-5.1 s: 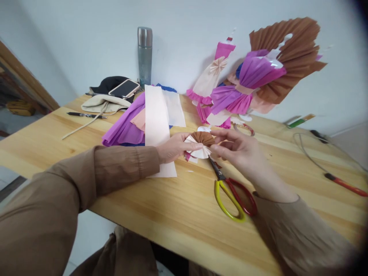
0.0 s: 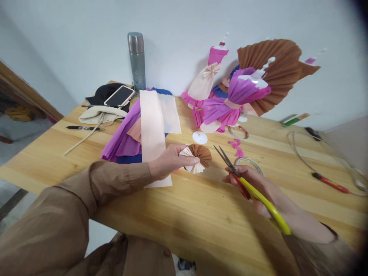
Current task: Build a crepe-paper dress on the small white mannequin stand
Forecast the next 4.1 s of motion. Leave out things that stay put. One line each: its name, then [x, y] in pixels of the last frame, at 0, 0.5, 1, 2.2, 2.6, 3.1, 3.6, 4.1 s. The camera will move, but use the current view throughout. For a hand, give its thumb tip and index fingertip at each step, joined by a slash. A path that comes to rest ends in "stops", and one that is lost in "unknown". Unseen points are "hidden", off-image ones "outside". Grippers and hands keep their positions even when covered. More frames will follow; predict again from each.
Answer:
scissors with yellow and red handles: [240, 177] [231, 177] [227, 174] [204, 180] stops
brown and cream pleated paper rosette: [196, 158] [197, 161] [197, 160] [195, 152] [196, 156] [195, 150] [196, 151] [199, 150]
left hand: [202, 161]/[197, 164] [206, 165]/[200, 168] [207, 164]/[200, 168] [202, 154]/[199, 155] [201, 159]/[195, 161] unknown
right hand: [246, 201]/[228, 173] [222, 183]/[214, 174] [217, 181]/[213, 177] [211, 162]/[207, 150] [204, 139]/[204, 139] [199, 157]/[198, 146] [201, 154]/[205, 156] [196, 157]/[197, 151]

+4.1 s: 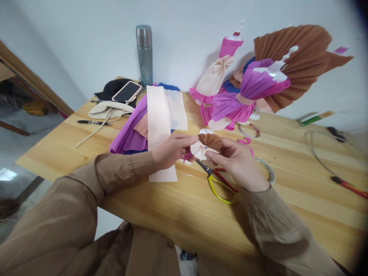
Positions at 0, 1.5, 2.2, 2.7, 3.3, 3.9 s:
brown and cream pleated paper rosette: [206, 146] [200, 146] [200, 138] [197, 143] [193, 146] [192, 146]
left hand: [203, 137]/[199, 150] [204, 147]/[192, 146] [203, 137]/[198, 140] [203, 142]/[188, 145] [203, 146]/[190, 149] [206, 150]/[197, 151]
right hand: [203, 153]/[204, 147] [205, 150]/[209, 142] [202, 150]/[206, 150] [205, 150]/[205, 155] [202, 152]/[201, 157] [202, 153]/[199, 154]

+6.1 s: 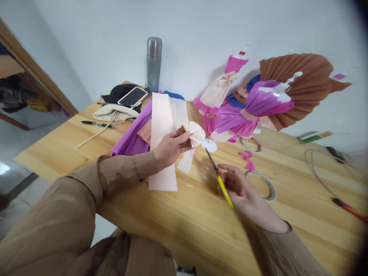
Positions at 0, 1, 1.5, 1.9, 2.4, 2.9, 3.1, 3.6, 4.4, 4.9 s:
scissors with yellow and red handles: [219, 176] [211, 159] [211, 159] [211, 158] [212, 158] [220, 166] [213, 177] [212, 165] [211, 161] [211, 161]
left hand: [193, 132]/[193, 130] [199, 134]/[197, 135] [199, 135]/[198, 136] [199, 135]/[197, 135] [198, 133]/[197, 133] [195, 131]/[194, 132] [195, 133]/[194, 135] [196, 132]/[196, 131] [200, 137]/[197, 140] [199, 136]/[196, 139]
right hand: [218, 185]/[216, 168] [207, 163]/[197, 154] [204, 161]/[197, 154] [204, 160]/[195, 156] [201, 159]/[201, 162] [208, 167]/[217, 171] [215, 180]/[214, 177] [212, 173]/[202, 164] [208, 166]/[200, 164] [205, 163]/[200, 166]

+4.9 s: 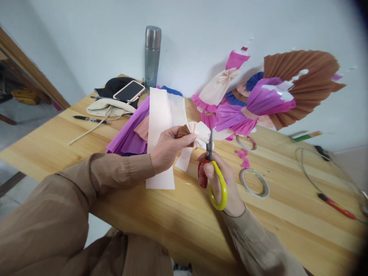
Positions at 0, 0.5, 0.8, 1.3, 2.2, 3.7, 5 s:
scissors with yellow and red handles: [210, 159] [210, 159] [210, 160] [210, 160] [224, 167] [217, 165] [218, 165]
left hand: [199, 135]/[196, 138] [199, 132]/[197, 135] [198, 130]/[195, 134] [196, 128]/[192, 133] [202, 134]/[197, 139] [207, 137]/[187, 145] [202, 135]/[197, 140]
right hand: [204, 162]/[199, 164] [201, 162]/[200, 165] [199, 161]/[201, 165] [200, 159]/[204, 166] [216, 173]/[212, 169] [205, 167]/[206, 172] [207, 168]/[207, 169]

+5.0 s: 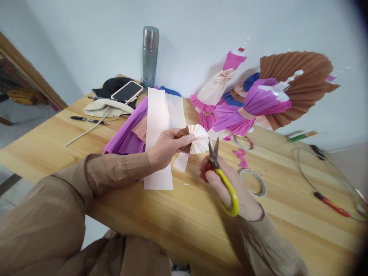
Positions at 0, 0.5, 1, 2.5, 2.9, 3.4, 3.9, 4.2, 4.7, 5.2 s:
scissors with yellow and red handles: [216, 166] [211, 164] [211, 164] [228, 170] [225, 171] [223, 171] [224, 171] [224, 170] [226, 173] [233, 173]
brown and cream pleated paper rosette: [194, 139] [194, 140] [194, 140] [202, 160] [201, 158] [200, 156] [199, 156] [199, 156] [198, 155] [194, 151]
left hand: [200, 136]/[195, 141] [202, 137]/[196, 141] [201, 138]/[196, 140] [215, 164]/[199, 163] [213, 163]/[200, 160] [213, 163]/[199, 159] [211, 161]/[199, 159] [211, 160]/[198, 158] [209, 157]/[198, 158] [204, 154]/[199, 152]
right hand: [205, 169]/[205, 169] [203, 164]/[199, 167] [203, 164]/[200, 170] [224, 178]/[214, 171] [217, 178]/[212, 176] [214, 176]/[207, 169] [212, 174]/[209, 175] [212, 174]/[213, 178] [212, 175]/[219, 183] [215, 173]/[227, 185]

